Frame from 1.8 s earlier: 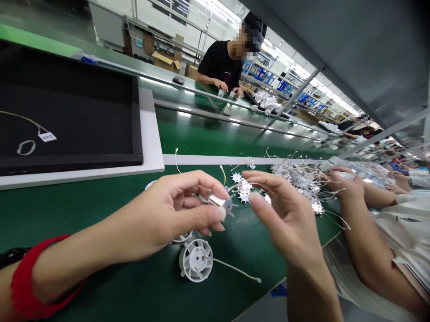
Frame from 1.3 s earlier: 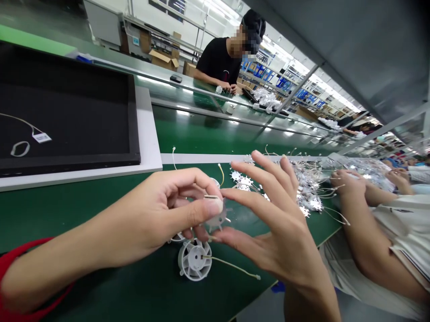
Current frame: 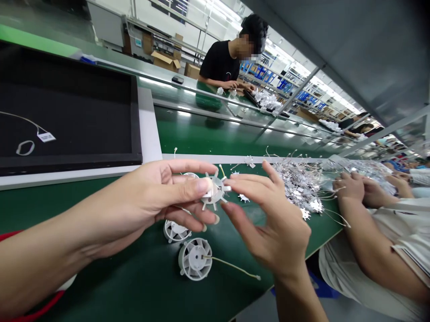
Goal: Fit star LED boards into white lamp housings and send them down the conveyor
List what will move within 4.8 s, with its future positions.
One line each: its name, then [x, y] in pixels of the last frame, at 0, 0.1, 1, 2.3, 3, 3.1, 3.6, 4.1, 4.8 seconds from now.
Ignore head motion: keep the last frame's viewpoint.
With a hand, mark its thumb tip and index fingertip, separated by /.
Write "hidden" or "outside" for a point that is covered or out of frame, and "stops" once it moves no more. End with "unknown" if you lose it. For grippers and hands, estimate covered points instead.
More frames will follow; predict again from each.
star LED board with wire: [214, 190] [214, 191] [215, 205] [204, 254] [203, 256] stops
left hand: [232, 190]/[219, 171] [233, 188]/[224, 181] [231, 215]/[220, 199] [188, 273]/[188, 256] [184, 261]/[189, 261] [185, 261]/[187, 262] [189, 263]/[187, 259] [178, 263]/[187, 260] [180, 262]/[185, 256]
right hand: [227, 198]/[221, 191] [227, 195]/[219, 196] [221, 192]/[226, 221] [208, 252]/[226, 279] [210, 248]/[232, 271] [210, 247]/[232, 270] [210, 247]/[235, 269] [208, 251]/[233, 277] [228, 262]/[213, 261]

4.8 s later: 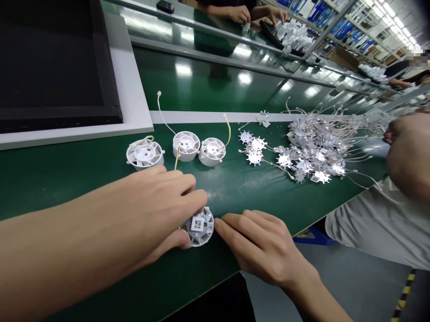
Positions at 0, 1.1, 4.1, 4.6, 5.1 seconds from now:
white round lamp housing: [198, 226] [206, 222] outside stops
star LED board with wire: [198, 223] [204, 221] outside stops
star LED board with wire: hidden hidden [256, 154] [265, 160] [249, 212]
left hand: [177, 226]/[179, 223] [198, 207]/[211, 203] unknown
right hand: [230, 229]/[214, 226] [207, 242]/[217, 203] [270, 158]/[263, 160] [290, 153]/[279, 162] [299, 175]/[302, 195]

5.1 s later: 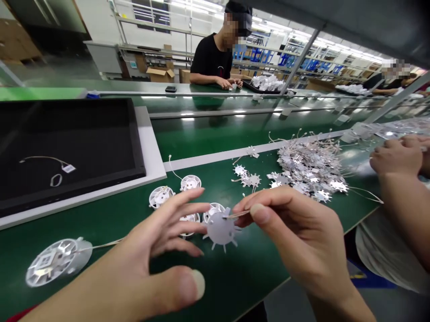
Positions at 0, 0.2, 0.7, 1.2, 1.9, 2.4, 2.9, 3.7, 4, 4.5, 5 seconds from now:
star LED board with wire: [221, 229] [208, 232] [200, 218] [204, 219] [201, 232] [201, 230] [211, 243] [218, 214] stops
right hand: [246, 204]/[243, 215] [233, 217]/[229, 229] [204, 232]/[202, 225] [214, 225]/[209, 221] [208, 233]/[207, 240] [214, 218]/[218, 240] [217, 244]/[214, 246] [223, 213]/[234, 234] [223, 211]/[240, 231] [227, 212]/[232, 228] [236, 211]/[229, 216]

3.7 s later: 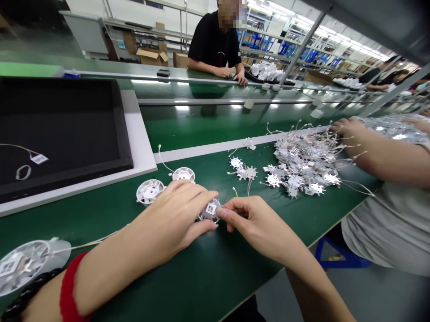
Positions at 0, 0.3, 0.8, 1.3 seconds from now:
right hand: [217, 208]/[229, 231] [217, 206]/[235, 227] [221, 207]/[227, 223] [231, 206]/[224, 211]

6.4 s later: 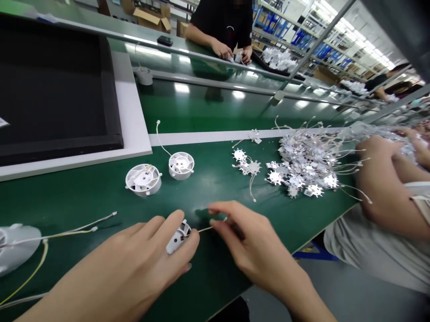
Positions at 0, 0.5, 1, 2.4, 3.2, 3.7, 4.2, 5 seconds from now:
white round lamp housing: [179, 238] [176, 234] [160, 256] [160, 256] [160, 256] [179, 242] [178, 240] [175, 240]
star LED board with wire: [254, 167] [252, 175] [180, 270] [182, 255] [180, 239] stops
left hand: [170, 250]/[189, 240] [196, 247]/[204, 220] [198, 278]/[217, 216] [188, 279]/[200, 245] [176, 259]/[185, 214] [170, 250]/[182, 233] [170, 251]/[179, 233] [175, 238]/[181, 232]
right hand: [221, 216]/[207, 212] [266, 183]/[257, 183] unknown

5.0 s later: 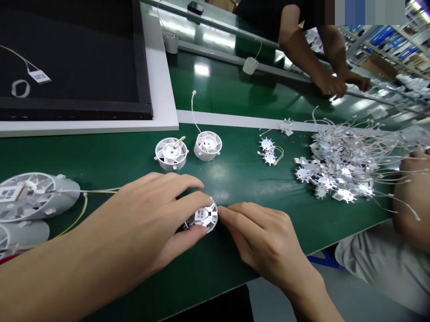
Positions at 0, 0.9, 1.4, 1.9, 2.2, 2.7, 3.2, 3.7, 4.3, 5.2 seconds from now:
white round lamp housing: [202, 216] [166, 214] [156, 227] stops
white round lamp housing: [208, 145] [201, 151] [220, 173] [222, 195] [218, 184] [210, 179] [233, 186] [233, 186] [233, 186] hidden
star LED board with wire: [204, 215] [166, 211] [155, 229] stops
star LED board with wire: [269, 157] [269, 157] [269, 157] [269, 157] [269, 157] [269, 157] [299, 168] [288, 164] [260, 194] [263, 167]
left hand: [204, 213]/[205, 209] [175, 234]/[171, 222] [164, 202]/[166, 208] [212, 187]/[228, 187] [202, 186]/[218, 189] [204, 189]/[215, 186] [275, 185]/[316, 134] [312, 171]/[292, 154] [278, 151]/[250, 158] [301, 184]/[262, 202]
right hand: [231, 213]/[216, 214] [195, 155]/[190, 146] [239, 200]/[229, 217] [256, 211]/[248, 219] [247, 208]/[236, 212] [292, 146]/[279, 146] [391, 87]/[393, 99] [342, 125]/[374, 92] [273, 197]/[266, 187] [277, 183]/[289, 153]

